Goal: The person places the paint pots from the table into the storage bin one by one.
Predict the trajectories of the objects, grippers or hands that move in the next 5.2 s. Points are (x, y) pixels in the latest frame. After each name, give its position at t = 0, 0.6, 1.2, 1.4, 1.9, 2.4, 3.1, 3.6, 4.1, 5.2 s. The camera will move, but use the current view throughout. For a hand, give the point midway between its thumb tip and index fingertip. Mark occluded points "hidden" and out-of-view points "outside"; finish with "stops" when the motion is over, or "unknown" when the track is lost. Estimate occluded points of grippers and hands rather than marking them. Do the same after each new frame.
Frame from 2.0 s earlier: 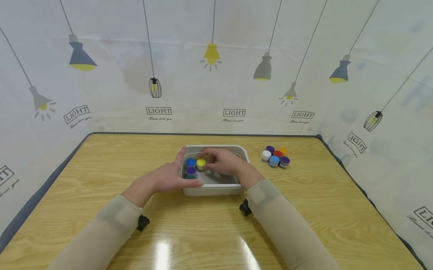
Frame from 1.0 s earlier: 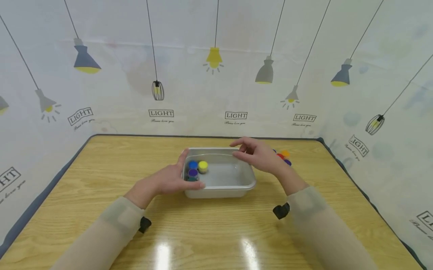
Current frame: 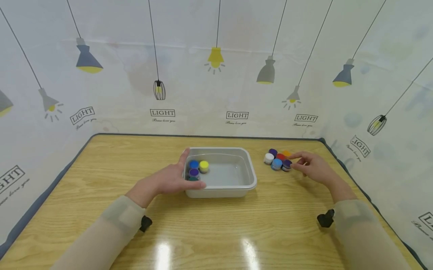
purple-lidded paint pot: (287, 165) (287, 165) (288, 169) (286, 168) (265, 167) (239, 164) (209, 168) (205, 171) (205, 173) (204, 175)
right hand: (286, 160) (284, 162) (285, 166) (283, 166) (265, 165) (240, 163) (212, 166) (207, 169) stops

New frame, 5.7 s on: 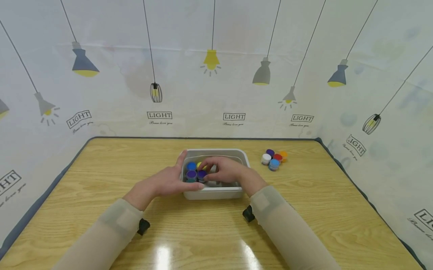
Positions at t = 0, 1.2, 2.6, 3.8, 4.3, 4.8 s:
light blue paint pot: (273, 164) (273, 164) (273, 164) (271, 169) (258, 162) (237, 167)
right hand: (203, 173) (223, 154) (274, 161) (270, 166) (258, 161) (238, 166)

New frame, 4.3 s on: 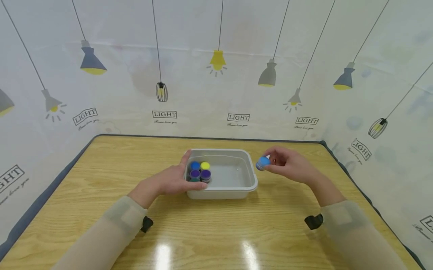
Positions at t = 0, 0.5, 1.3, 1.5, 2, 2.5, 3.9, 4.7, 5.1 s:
light blue paint pot: (262, 164) (242, 168) (216, 176) (211, 177) (207, 180) stops
right hand: (262, 162) (242, 167) (216, 173) (212, 174) (208, 177) (209, 180) (207, 180) (207, 175) (219, 164)

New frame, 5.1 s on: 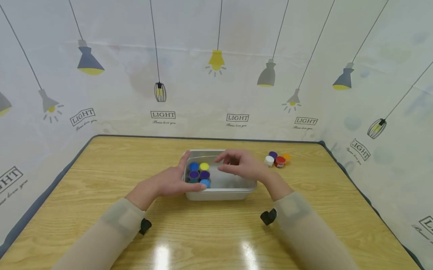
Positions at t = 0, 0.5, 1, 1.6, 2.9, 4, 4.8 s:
orange paint pot: (287, 158) (287, 158) (287, 158) (287, 158) (291, 159) (257, 156) (220, 158)
right hand: (218, 164) (252, 162) (278, 160) (285, 154) (287, 157) (256, 156) (220, 157)

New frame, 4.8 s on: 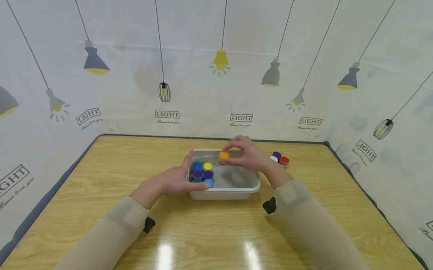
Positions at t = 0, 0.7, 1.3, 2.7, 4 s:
orange paint pot: (224, 157) (220, 162) (220, 168) stops
right hand: (224, 157) (221, 161) (220, 167) (220, 166) (233, 149)

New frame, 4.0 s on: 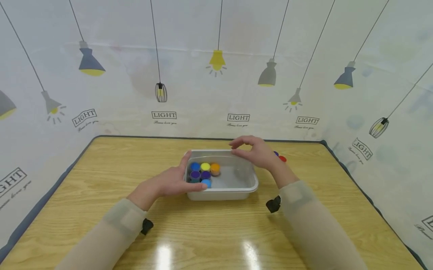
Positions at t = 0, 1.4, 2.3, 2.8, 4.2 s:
red paint pot: (283, 159) (283, 159) (283, 163) (281, 163) (228, 166)
right hand: (231, 149) (283, 158) (280, 161) (280, 162) (229, 166)

